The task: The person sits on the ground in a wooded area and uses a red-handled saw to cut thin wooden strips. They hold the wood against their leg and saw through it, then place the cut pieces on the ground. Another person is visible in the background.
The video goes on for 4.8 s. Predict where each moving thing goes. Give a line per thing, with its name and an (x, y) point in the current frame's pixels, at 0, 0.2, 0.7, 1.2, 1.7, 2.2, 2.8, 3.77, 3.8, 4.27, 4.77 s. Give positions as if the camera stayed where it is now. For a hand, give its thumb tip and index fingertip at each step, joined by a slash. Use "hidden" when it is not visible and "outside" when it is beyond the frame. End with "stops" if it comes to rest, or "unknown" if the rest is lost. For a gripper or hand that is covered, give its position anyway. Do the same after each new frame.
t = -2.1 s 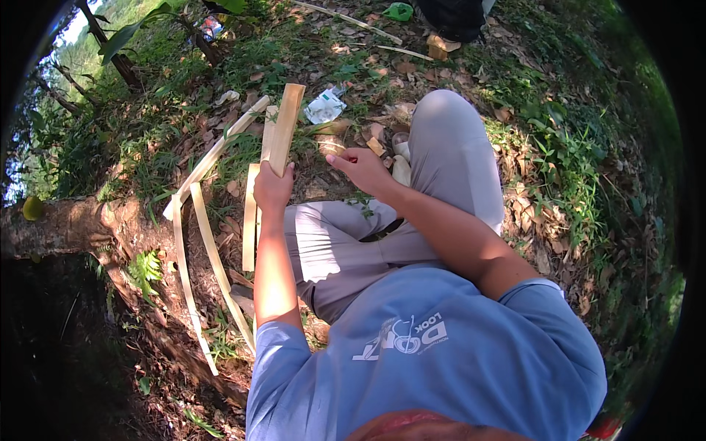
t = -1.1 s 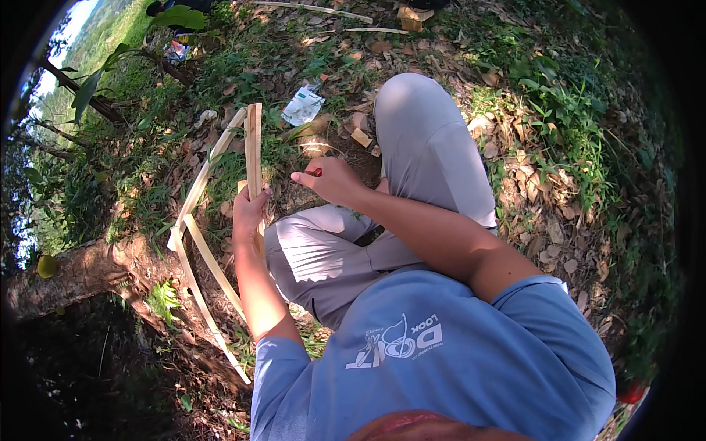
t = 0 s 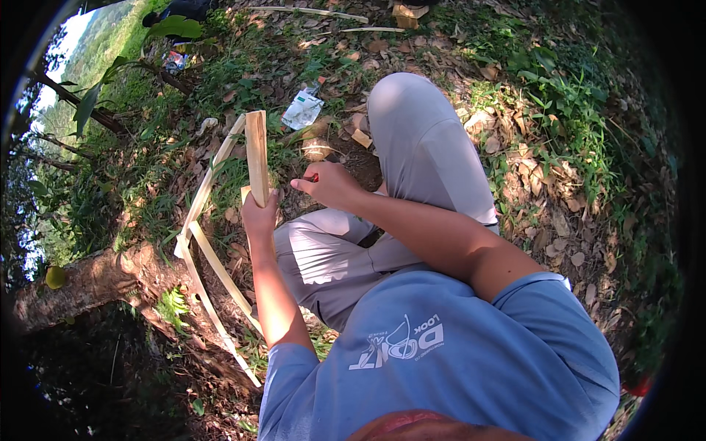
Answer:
red-handled hand saw: (311, 178) (311, 178) (311, 179) (312, 180) (312, 179) (314, 178) (318, 174) (410, 276) (405, 273) (355, 248) (335, 236)
long thin wooden strip: hidden hidden hidden hidden hidden hidden hidden (269, 277) (269, 275) (263, 265) (280, 267)
short wooden strip: (258, 171) (259, 171) (258, 170) (258, 170) (258, 171) (260, 171) (261, 171) (215, 148) (219, 142) (207, 138) (230, 129)
left hand: (275, 191)/(266, 195) (275, 190)/(268, 196) (275, 188)/(267, 200) (274, 187)/(265, 200) (276, 188)/(268, 198) (277, 186)/(267, 202) (285, 185)/(271, 195) (242, 109)/(237, 106) (244, 104)/(239, 100) (231, 99)/(228, 96) (254, 95)/(250, 93)
right hand: (293, 185)/(309, 187) (293, 186)/(310, 188) (293, 186)/(309, 189) (293, 187)/(311, 190) (294, 189)/(313, 192) (295, 188)/(314, 192) (301, 182)/(317, 184) (481, 318)/(458, 281) (478, 316)/(456, 281) (439, 293)/(411, 280) (384, 260)/(351, 244)

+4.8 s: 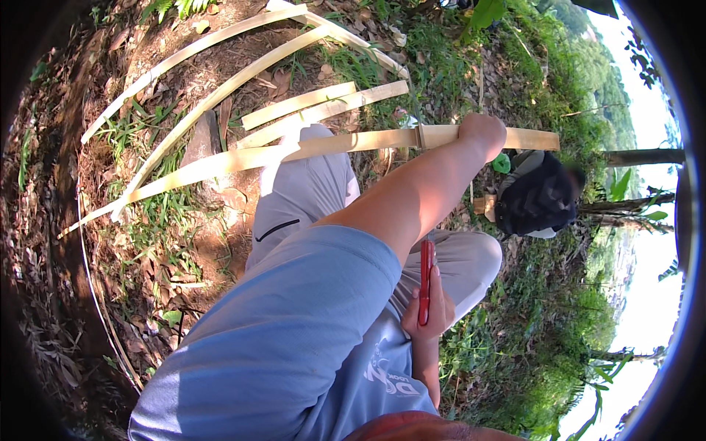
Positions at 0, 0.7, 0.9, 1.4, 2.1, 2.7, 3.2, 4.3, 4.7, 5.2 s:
red-handled hand saw: (426, 245) (425, 253) (416, 249) (419, 239) (437, 266) (469, 192) (426, 129) (428, 217) (402, 110) (421, 232)
long thin wooden strip: (296, 150) (295, 150) (299, 148) (306, 146) (376, 150) (309, 153) (312, 155) (303, 164) (295, 165) (291, 167)
short wooden strip: (490, 137) (490, 138) (485, 135) (479, 132) (486, 102) (299, 104) stops
left hand: (488, 140)/(486, 133) (491, 135)/(489, 128) (486, 136)/(484, 129) (477, 141)/(474, 136) (490, 131)/(462, 110) (393, 160)/(376, 138) (379, 157)/(363, 147) (382, 162)/(370, 153) (381, 163)/(369, 155) (382, 169)/(373, 163)
right hand: (417, 290)/(436, 266) (413, 249)/(433, 226) (406, 245)/(425, 222) (407, 291)/(429, 263) (453, 376)/(473, 347) (472, 260)/(486, 237) (423, 170)/(433, 153) (440, 286)/(450, 261) (410, 148)/(417, 132) (430, 301)/(441, 277)

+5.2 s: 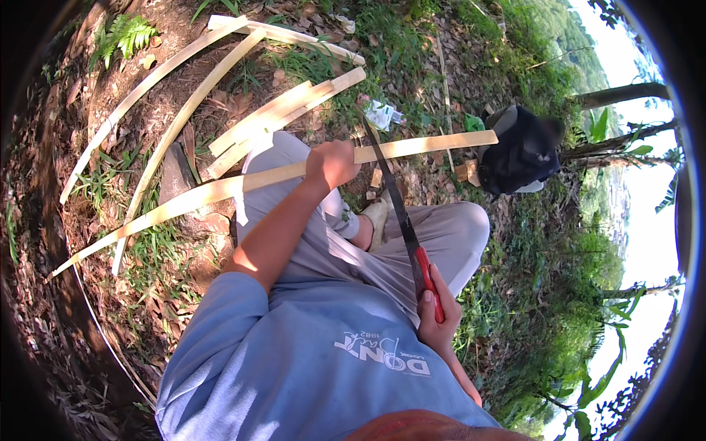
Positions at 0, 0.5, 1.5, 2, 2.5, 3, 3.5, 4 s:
red-handled hand saw: (403, 218) (362, 108) (360, 123) (366, 175) (367, 176) (343, 145) (366, 189) (331, 122)
long thin wooden strip: (265, 179) (265, 175) (270, 176) (236, 188) (224, 196) (251, 182) stops
left hand: (354, 162)/(344, 157) (349, 154)/(337, 147) (341, 152)/(328, 146) (323, 149)/(311, 146) (327, 151)/(315, 148) (319, 153)/(307, 149) (313, 149)/(307, 146) (316, 147)/(308, 147)
right hand: (426, 283)/(432, 258) (381, 150)/(385, 130) (378, 159)/(381, 136) (407, 241)/(408, 218) (421, 247)/(422, 219) (366, 189)/(367, 163) (403, 256)/(407, 232) (350, 163)/(351, 140)

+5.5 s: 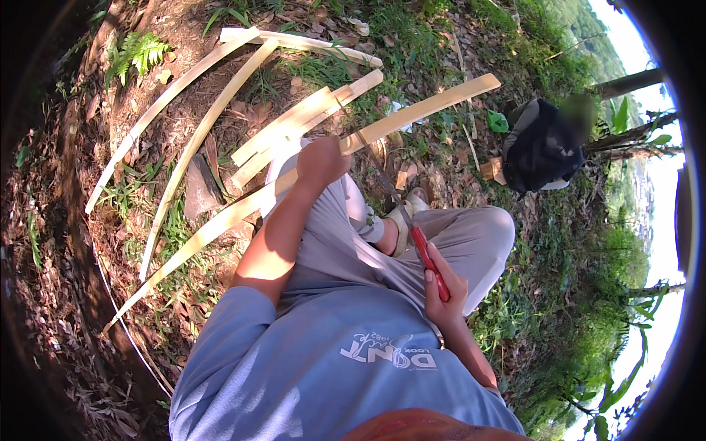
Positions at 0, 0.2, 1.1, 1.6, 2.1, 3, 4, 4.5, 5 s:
red-handled hand saw: (402, 209) (388, 167) (390, 202) (375, 155) (358, 142) (349, 132) (359, 141) (367, 159) (392, 203)
right hand: (428, 272)/(431, 245) (417, 226)/(419, 202) (410, 252)/(412, 225) (391, 211)/(397, 185) (369, 185)/(373, 158) (363, 172)/(366, 144) (376, 188)/(378, 163) (387, 202)/(388, 178) (418, 254)/(419, 223)

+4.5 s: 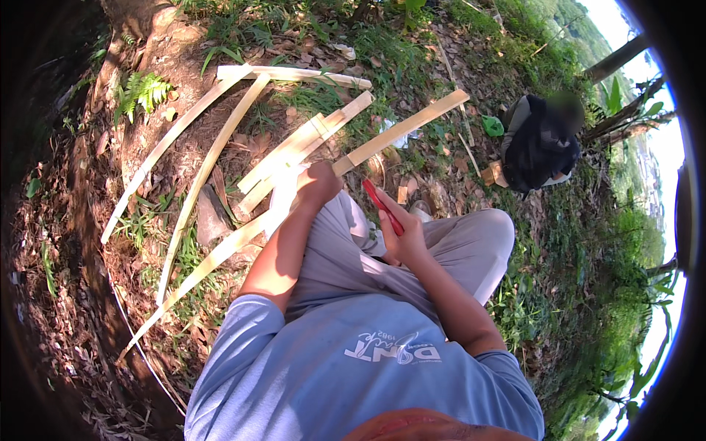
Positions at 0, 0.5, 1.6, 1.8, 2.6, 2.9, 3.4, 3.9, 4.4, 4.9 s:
red-handled hand saw: (360, 175) (382, 211) (341, 147) (336, 144) (336, 135) (453, 114) (506, 164) (498, 159) (492, 157) (489, 161)
short wooden strip: (281, 151) (281, 151) (281, 151) (281, 151) (281, 151) (281, 151) (279, 150) (285, 143) (239, 146) (216, 158)
short wooden strip: (299, 147) (299, 147) (299, 147) (299, 147) (299, 147) (299, 147) (295, 145) (290, 140) (247, 141) (223, 152)
left hand: (336, 177)/(330, 174) (333, 175)/(328, 176) (336, 172)/(333, 172) (334, 172)/(331, 172) (331, 169)/(325, 168) (342, 165)/(330, 150) (285, 162)/(274, 146) (276, 159)/(272, 146) (225, 181)/(219, 169) (215, 172)/(219, 179)
right hand: (382, 213)/(381, 191) (411, 255)/(409, 226) (356, 172)/(358, 156) (352, 169)/(353, 151) (351, 162)/(351, 140) (515, 200)/(512, 168) (516, 166)/(513, 158) (513, 163)/(509, 156) stops

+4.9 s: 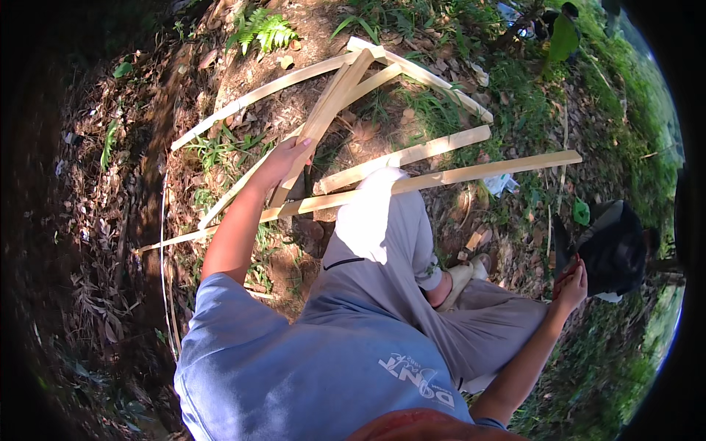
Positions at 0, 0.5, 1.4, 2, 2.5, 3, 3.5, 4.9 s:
red-handled hand saw: (566, 254) (564, 252) (562, 255) (557, 253) (555, 252) (554, 251) (551, 249) (546, 247)
long thin wooden strip: (353, 196) (353, 196) (353, 196) (353, 196) (353, 196) (353, 196) (353, 196) (376, 185)
short wooden strip: (317, 127) (255, 64) (274, 70) (285, 106) (245, 76) (260, 65) (247, 67) (298, 44)
short wooden strip: (325, 123) (262, 60) (280, 65) (289, 105) (252, 71) (265, 62) (254, 64) (305, 46)
left hand: (310, 140)/(311, 148) (287, 90)/(270, 77) (296, 78)/(287, 78) (277, 92)/(292, 105) (274, 74)/(247, 77) (285, 71)/(262, 74) (265, 81)/(253, 83) (415, 171)/(418, 166)
right hand: (581, 267)/(580, 258) (581, 266)/(579, 257) (577, 267)/(575, 258) (575, 264)/(572, 256) (572, 263)/(569, 255) (571, 263)/(569, 255) (568, 261)/(565, 254) (561, 255)/(558, 247)

